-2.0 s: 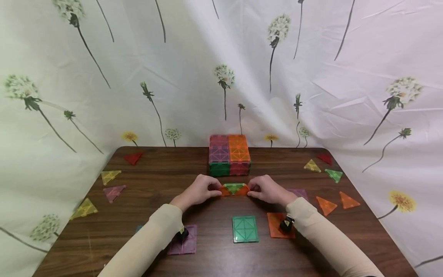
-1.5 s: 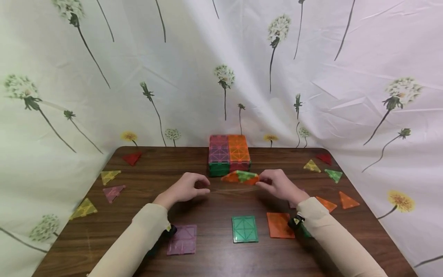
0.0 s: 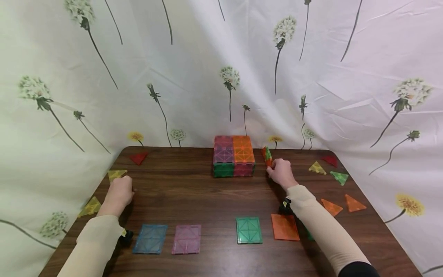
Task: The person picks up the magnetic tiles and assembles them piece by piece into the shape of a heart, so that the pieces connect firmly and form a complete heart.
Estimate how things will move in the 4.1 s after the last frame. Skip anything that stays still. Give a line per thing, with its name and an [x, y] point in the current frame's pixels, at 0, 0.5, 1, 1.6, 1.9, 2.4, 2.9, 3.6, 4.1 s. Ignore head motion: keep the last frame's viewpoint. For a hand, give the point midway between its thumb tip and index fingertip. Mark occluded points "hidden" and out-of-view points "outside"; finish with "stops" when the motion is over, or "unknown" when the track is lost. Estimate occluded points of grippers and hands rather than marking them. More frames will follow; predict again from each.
purple triangle tile: hidden [137, 189] [143, 187] [160, 185] [173, 187] [204, 189] [214, 191] [222, 191] [225, 190]
orange triangle tile: [332, 207] [332, 207] [332, 207] [332, 207] [328, 206] [328, 206] [317, 185] [241, 185] [231, 188]
left hand: [123, 190] [129, 191] [136, 185] [153, 184] [167, 188] [195, 191] [207, 192] [213, 192] [215, 192]
right hand: [261, 170] [259, 169] [265, 172] [301, 187] [313, 203] [317, 206] [304, 188] [233, 186] [226, 188]

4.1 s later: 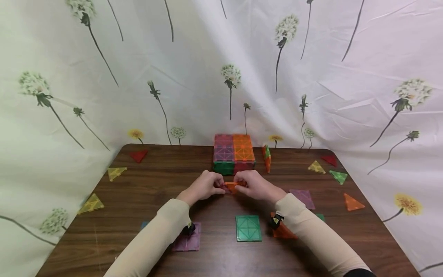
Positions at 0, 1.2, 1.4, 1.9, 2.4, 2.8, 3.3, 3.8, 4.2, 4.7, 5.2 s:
orange triangle tile: [352, 203] [352, 203] [352, 203] [349, 198] [349, 201] [331, 188] [285, 179] [258, 186] [247, 188] stops
right hand: [226, 186] [257, 179] [282, 178] [339, 197] [339, 200] [320, 187] [278, 178] [252, 184] [242, 187] [239, 187] [236, 186]

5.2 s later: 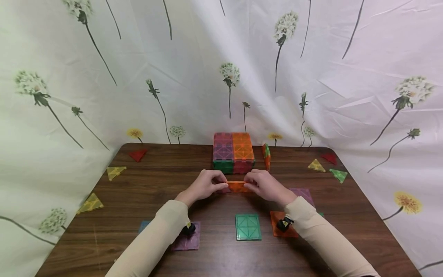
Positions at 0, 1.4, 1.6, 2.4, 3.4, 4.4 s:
purple triangle tile: [226, 189] [281, 139] [283, 144] [278, 149] stops
orange triangle tile: [236, 185] [288, 144] [288, 148] [280, 152] stops
orange triangle tile: [244, 189] [291, 154] [292, 159] [281, 158] [280, 163] [280, 163]
yellow triangle tile: [91, 202] hidden hidden [109, 198] [131, 195] [192, 191]
left hand: [219, 185] [98, 201] unknown
right hand: [235, 185] [285, 149] [285, 153] [272, 159] [288, 156] [329, 177]

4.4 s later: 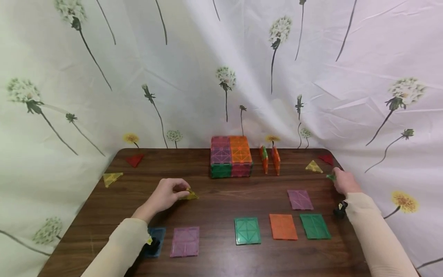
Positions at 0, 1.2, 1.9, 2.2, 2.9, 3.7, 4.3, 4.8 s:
yellow triangle tile: [190, 195] [216, 195] [228, 195] stops
light green triangle tile: [332, 178] [285, 177] [234, 188] [233, 190] [238, 192] stops
left hand: [181, 192] [209, 193] [219, 191] stops
right hand: [326, 178] [276, 177] [229, 188] [229, 190] [250, 176] [302, 165] [300, 168] [303, 170]

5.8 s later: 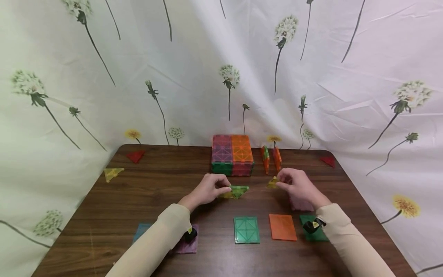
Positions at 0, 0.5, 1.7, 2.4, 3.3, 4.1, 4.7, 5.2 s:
yellow triangle tile: [228, 195] [228, 194] [229, 195] [262, 155] [287, 155] stops
light green triangle tile: [239, 191] [239, 190] [238, 192] [274, 158] [291, 158] stops
yellow triangle tile: [274, 183] [251, 194] [249, 196] [283, 170] [294, 169] [289, 168] stops
yellow triangle tile: [112, 173] [112, 173] [112, 173] [112, 173] [124, 181] [127, 183] [158, 187] [194, 192]
left hand: [222, 189] [223, 188] [217, 188] [130, 173] [115, 185] [120, 182] [148, 179] [185, 184]
right hand: [268, 183] [246, 193] [240, 194] [276, 165] [287, 163] [282, 161] [290, 158] [310, 161]

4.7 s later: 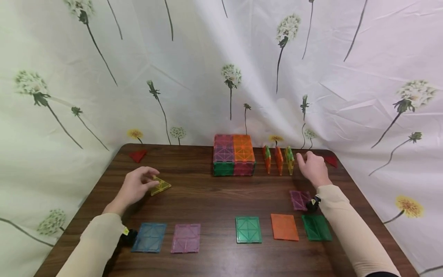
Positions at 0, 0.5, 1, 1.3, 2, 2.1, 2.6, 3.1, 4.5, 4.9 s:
yellow triangle tile: [160, 186] [196, 192] [210, 195] [211, 195] [210, 195] [210, 195] [210, 195] [210, 195] [219, 196] [223, 198]
red triangle tile: [332, 161] [331, 161] [330, 161] [330, 160] [327, 166] [326, 167] [328, 173] [326, 172] [240, 192] [229, 193]
left hand: [150, 178] [186, 184] [201, 191] [201, 193] [201, 192] [201, 192] [200, 192] [201, 192] [211, 193] [215, 194]
right hand: [292, 158] [312, 161] [323, 166] [323, 168] [320, 168] [320, 168] [319, 175] [316, 174] [233, 191] [222, 194]

